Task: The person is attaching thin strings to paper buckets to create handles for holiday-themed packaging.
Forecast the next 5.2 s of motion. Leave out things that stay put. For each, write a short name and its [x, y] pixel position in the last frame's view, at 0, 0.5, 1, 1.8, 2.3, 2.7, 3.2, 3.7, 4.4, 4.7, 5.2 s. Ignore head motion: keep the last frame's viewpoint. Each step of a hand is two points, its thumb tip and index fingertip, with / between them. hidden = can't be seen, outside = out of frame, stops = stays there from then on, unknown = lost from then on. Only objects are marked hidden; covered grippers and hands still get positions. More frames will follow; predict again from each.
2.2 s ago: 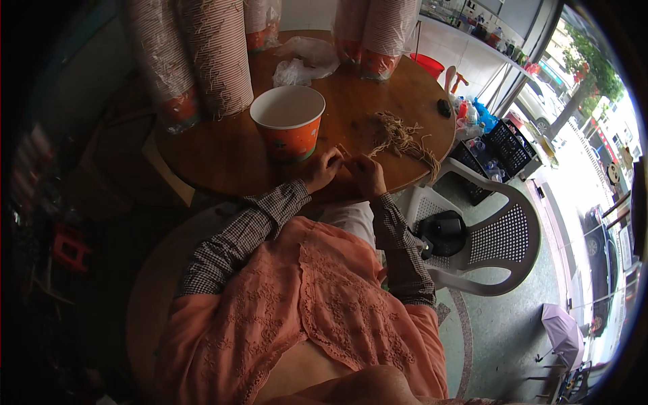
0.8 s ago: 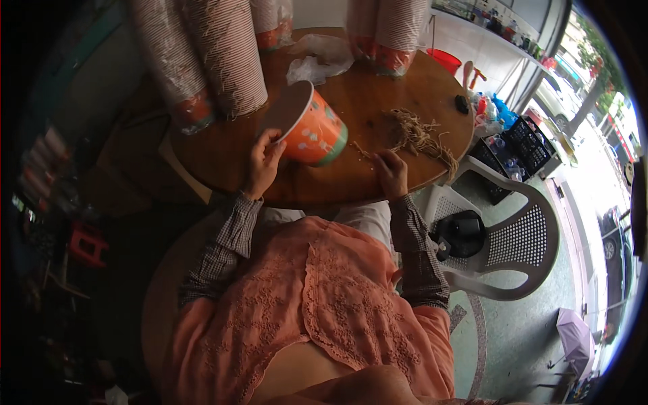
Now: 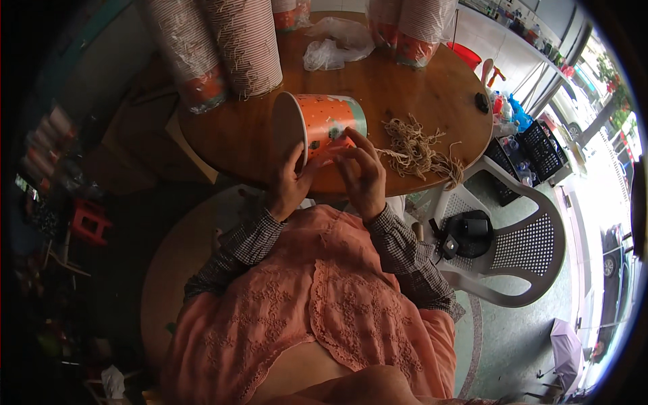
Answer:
orange paper bucket: [318, 128] [316, 130] [315, 132] [286, 127] [301, 125] [306, 128] [302, 124] [287, 131] [277, 130] [282, 129] [287, 133]
single twine string: [383, 151] [379, 154] [381, 153] [356, 142] [358, 150] [347, 151] [372, 146] [375, 147] [380, 150] [381, 154] [340, 177]
bundle of twine strings: [415, 150] [415, 150] [415, 150] [438, 144] [438, 126] [451, 117] stops
left hand: [317, 161]/[311, 145] [322, 163]/[318, 148] [327, 170]/[325, 159] [272, 153]/[267, 160] [291, 158]/[287, 160] [305, 168]/[301, 170] [308, 169]/[303, 166] [330, 169]/[326, 162] [321, 154]/[323, 149] [333, 158]/[333, 156] [335, 156]/[338, 163]
right hand: [340, 159]/[342, 152] [333, 166]/[336, 159] [333, 166]/[334, 158] [449, 111]/[449, 110] [448, 130]/[450, 126] [371, 147]/[371, 140] [321, 171]/[322, 160] [324, 169]/[323, 157] [345, 168]/[344, 164] [346, 162]/[343, 156] [357, 165]/[358, 155]

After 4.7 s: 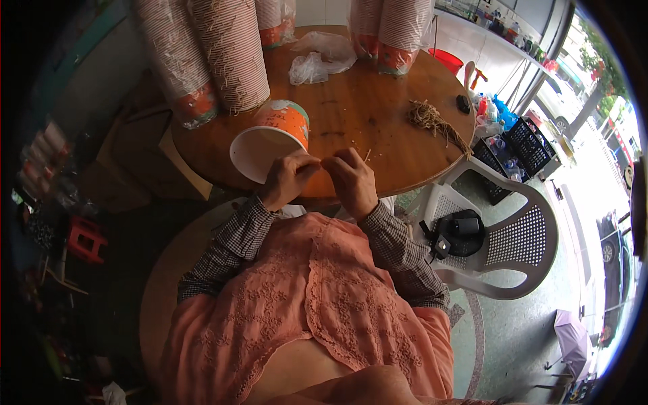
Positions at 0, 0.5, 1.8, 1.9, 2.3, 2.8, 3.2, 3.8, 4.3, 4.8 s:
single twine string: [364, 157] [327, 181] [325, 177] [347, 149] [328, 183] [328, 181] [322, 169] [324, 176] [325, 189] [330, 190]
right hand: [332, 166]/[328, 161] [343, 169]/[344, 160] [338, 166]/[341, 162] [329, 168]/[331, 164] [325, 158]/[327, 158] [323, 165]/[323, 164] [324, 167]/[326, 166] [322, 164]/[323, 162] [327, 167]/[329, 159] [339, 159]/[336, 161]

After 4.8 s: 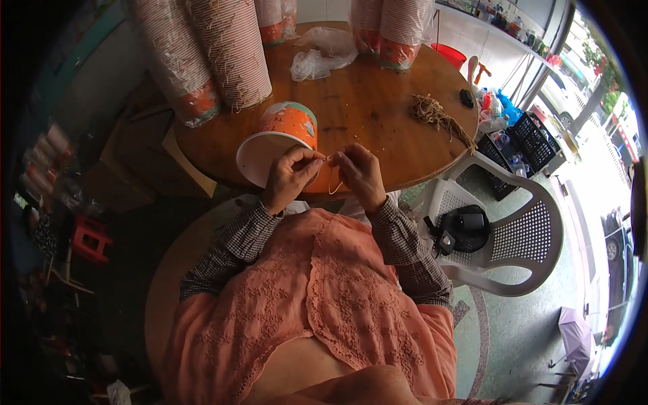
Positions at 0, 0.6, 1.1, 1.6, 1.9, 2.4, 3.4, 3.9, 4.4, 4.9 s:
orange paper bucket: [277, 142] [274, 142] [270, 145] [258, 152] [259, 151] [268, 151] [298, 144] [303, 146] [290, 154] [302, 144]
single twine string: [332, 185] [335, 178] [335, 169] [345, 174] [339, 179] [312, 195] [305, 209] [320, 192] [358, 154] [320, 161]
left hand: [319, 159]/[323, 157] [318, 160]/[319, 157] [311, 157]/[308, 158] [309, 180]/[317, 184] [300, 174]/[309, 178] [305, 159]/[315, 163] [301, 186]/[302, 183] [270, 162]/[267, 155] [257, 131]/[256, 123] [313, 164]/[330, 171]
right hand: [340, 154]/[337, 156] [345, 152]/[345, 154] [346, 153]/[347, 159] [320, 176]/[323, 176] [310, 195]/[312, 183] [320, 249]/[318, 242] [315, 253]/[300, 250] [351, 220]/[337, 215] [432, 170]/[430, 154] [356, 151]/[357, 141]

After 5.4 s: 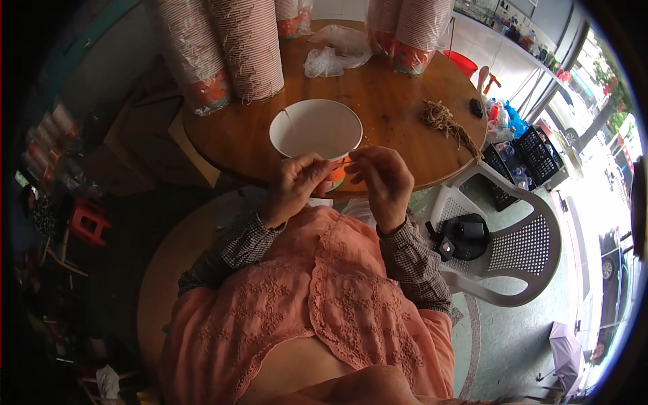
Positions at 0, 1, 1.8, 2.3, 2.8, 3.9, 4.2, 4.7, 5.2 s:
single twine string: [342, 163] [332, 176] [323, 172] [333, 181] [332, 177] [364, 119] [359, 127] [353, 131] [361, 138]
left hand: [327, 162]/[334, 174] [330, 165]/[326, 180] [310, 164]/[311, 171] [325, 172]/[322, 173] [328, 187]/[324, 183] [338, 164]/[344, 144] [321, 154]/[325, 135] [319, 161]/[324, 139] [327, 168]/[331, 153]
right hand: [365, 162]/[367, 148] [343, 178]/[342, 180] [372, 163]/[369, 150] [349, 187]/[338, 183] [347, 195]/[349, 186] [413, 121]/[413, 122] [361, 153]/[362, 150] [343, 164]/[348, 160] [344, 170]/[348, 161]

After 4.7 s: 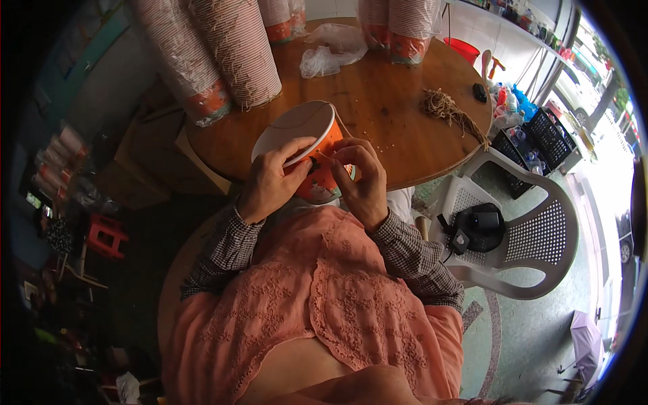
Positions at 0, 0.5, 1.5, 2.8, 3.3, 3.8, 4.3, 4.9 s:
orange paper bucket: [302, 145] [306, 145] [318, 136] [318, 136] [318, 136] [318, 136] [318, 136] [329, 144]
single twine string: [342, 128] [352, 134] [313, 130] [319, 134] [322, 135] [324, 135] [318, 127] [328, 113]
left hand: [311, 161]/[314, 138] [320, 168]/[322, 152] [314, 133]/[315, 131] [321, 139]/[322, 137] [314, 135]/[319, 136] [313, 129]/[317, 127] [319, 132]/[320, 123] [329, 141]/[335, 133]
right hand: [335, 162]/[340, 158] [338, 168]/[341, 159] [324, 136]/[323, 128] [337, 112]/[337, 113] [340, 145]/[342, 130] [344, 133]/[344, 131] [325, 128]/[322, 121] [338, 131]/[333, 123]

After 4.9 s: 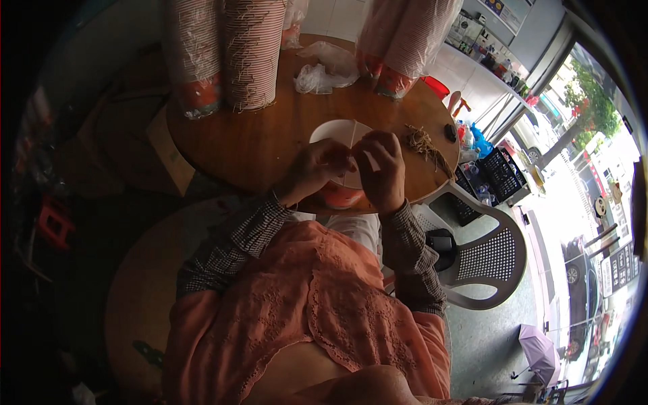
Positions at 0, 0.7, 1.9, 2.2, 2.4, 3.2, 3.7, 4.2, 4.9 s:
orange paper bucket: [342, 164] [334, 151] [344, 153] stops
single twine string: [352, 137] [330, 141] [337, 139] [337, 141] [336, 140] [338, 127] [340, 140] [345, 132] [341, 139]
left hand: [347, 162]/[352, 156] [325, 130]/[328, 124] [334, 128]/[336, 125] [336, 133]/[337, 131] [336, 138]/[337, 136] [325, 130]/[337, 129] [334, 140]/[335, 138] [340, 142]/[339, 141] [332, 147]/[331, 147]
right hand: [360, 155]/[359, 148] [341, 132]/[339, 122] [346, 135]/[346, 132] [346, 136]/[346, 131] [347, 136]/[347, 132] [342, 142]/[346, 132] [351, 137]/[349, 135] [353, 142]/[352, 140] [356, 136]/[354, 135]

